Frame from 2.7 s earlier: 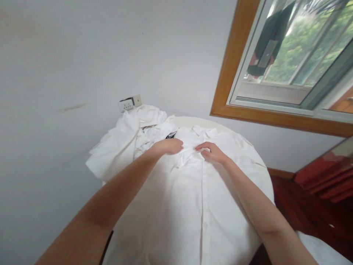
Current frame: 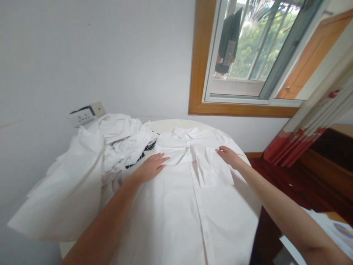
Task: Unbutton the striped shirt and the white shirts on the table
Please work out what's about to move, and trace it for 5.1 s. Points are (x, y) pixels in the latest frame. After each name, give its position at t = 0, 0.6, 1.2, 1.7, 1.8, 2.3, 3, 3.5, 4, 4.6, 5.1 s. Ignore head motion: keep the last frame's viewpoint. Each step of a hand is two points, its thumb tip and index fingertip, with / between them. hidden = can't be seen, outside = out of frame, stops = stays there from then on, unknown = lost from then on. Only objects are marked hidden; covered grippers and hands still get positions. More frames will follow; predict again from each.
left hand: (164, 165)/(168, 158) (151, 160)/(159, 154) (147, 172)/(156, 165) (164, 139)/(169, 139) (164, 138)/(164, 139) (168, 139)/(171, 133) (172, 157)/(167, 148) (166, 147)/(162, 141) (172, 150)/(172, 143) (179, 161)/(177, 153) (176, 161)/(176, 153)
right hand: (217, 149)/(218, 153) (227, 158)/(229, 160) (227, 169)/(229, 167) (206, 164)/(204, 156) (207, 164)/(204, 155) (204, 169)/(200, 158) (185, 172)/(182, 160) (183, 175)/(181, 162) (183, 175)/(182, 161) (217, 177)/(214, 165) (205, 170)/(200, 160)

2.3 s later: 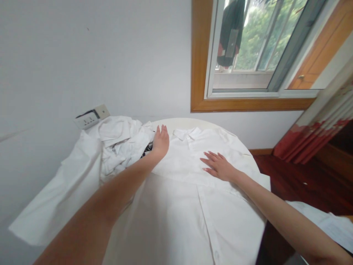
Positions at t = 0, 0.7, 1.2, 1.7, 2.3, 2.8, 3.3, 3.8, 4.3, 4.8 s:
left hand: (169, 140)/(171, 134) (173, 158)/(168, 149) (167, 148)/(163, 142) (173, 151)/(172, 144) (180, 162)/(178, 154) (177, 162)/(177, 154) (176, 161)/(176, 156) (176, 150)/(175, 143) (176, 146)/(174, 137) (179, 148)/(181, 143)
right hand: (206, 170)/(201, 159) (186, 174)/(183, 162) (184, 177)/(182, 163) (183, 177)/(183, 162) (219, 179)/(216, 166) (205, 172)/(201, 161) (189, 169)/(187, 158) (185, 164)/(187, 151) (184, 159)/(185, 149) (189, 145)/(190, 139)

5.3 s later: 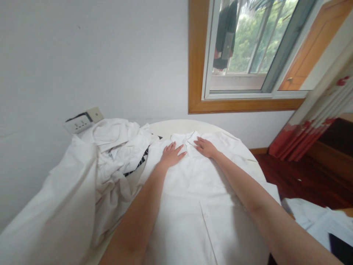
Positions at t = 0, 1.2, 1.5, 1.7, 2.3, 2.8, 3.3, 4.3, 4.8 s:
white button-up shirt: (200, 199) (203, 194) (202, 194) (203, 194) (201, 196) (200, 195) (201, 200) (200, 203) (200, 206)
right hand: (195, 146)/(195, 141) (242, 141)/(242, 142) (245, 130)/(243, 133) (234, 119)/(236, 121) (204, 144)/(203, 141) (234, 139)/(235, 142) (223, 137)/(221, 135) (218, 151)/(220, 147) (224, 149)/(227, 149)

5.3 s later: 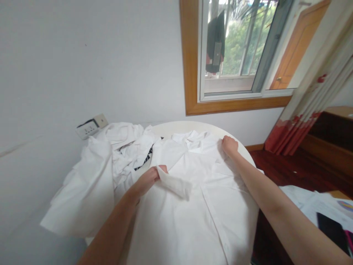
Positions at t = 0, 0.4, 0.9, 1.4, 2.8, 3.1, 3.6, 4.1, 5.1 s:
white button-up shirt: (199, 194) (201, 191) (202, 186) (202, 186) (202, 193) (202, 192) (203, 193) (202, 190) (203, 189)
left hand: (164, 173)/(165, 177) (173, 179)/(167, 176) (169, 178)/(164, 181) (175, 173)/(170, 177) (164, 185)/(161, 184) (165, 185)/(167, 175) (187, 205)/(193, 189) (185, 208)/(193, 191) (186, 205)/(192, 189)
right hand: (224, 140)/(225, 140) (221, 138)/(226, 139) (216, 132)/(220, 136) (213, 129)/(216, 132) (232, 143)/(234, 145) (232, 144)/(233, 142) (197, 164)/(192, 156) (213, 140)/(214, 135) (212, 134)/(213, 128)

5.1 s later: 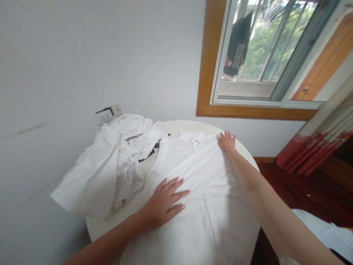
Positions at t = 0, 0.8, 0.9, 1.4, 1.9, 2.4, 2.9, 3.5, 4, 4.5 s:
white button-up shirt: (202, 194) (200, 190) (201, 192) (201, 189) (201, 190) (200, 183) (198, 210) (199, 212) (198, 209) (198, 207)
left hand: (182, 207)/(190, 192) (182, 143)/(179, 138) (183, 143)/(179, 138) (174, 138)/(174, 138) (179, 136)/(178, 135) (180, 113)/(178, 110) (171, 184)/(176, 183) (159, 192)/(173, 185) (188, 165)/(189, 157) (176, 161)/(172, 153)
right hand: (219, 138)/(221, 133) (201, 139)/(206, 134) (204, 138)/(209, 135) (213, 137)/(214, 136) (214, 136)/(214, 136) (231, 116)/(230, 114) (241, 178)/(233, 174) (241, 186)/(230, 179) (194, 163)/(190, 154) (217, 157)/(217, 150)

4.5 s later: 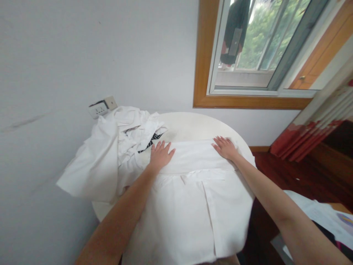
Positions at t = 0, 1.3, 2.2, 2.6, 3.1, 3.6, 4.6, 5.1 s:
white button-up shirt: (196, 191) (196, 162) (200, 160) (200, 152) (196, 141) stops
left hand: (174, 150)/(170, 143) (181, 151)/(182, 144) (168, 191)/(178, 182) (154, 171)/(161, 164) (168, 132)/(169, 132) (180, 138)/(184, 135) (183, 141)/(179, 136) (179, 141)/(177, 136)
right hand: (213, 146)/(213, 140) (208, 151)/(205, 144) (235, 181)/(225, 176) (253, 163)/(247, 160) (223, 132)/(226, 133) (214, 133)/(212, 129) (218, 136)/(221, 132) (212, 139)/(211, 132)

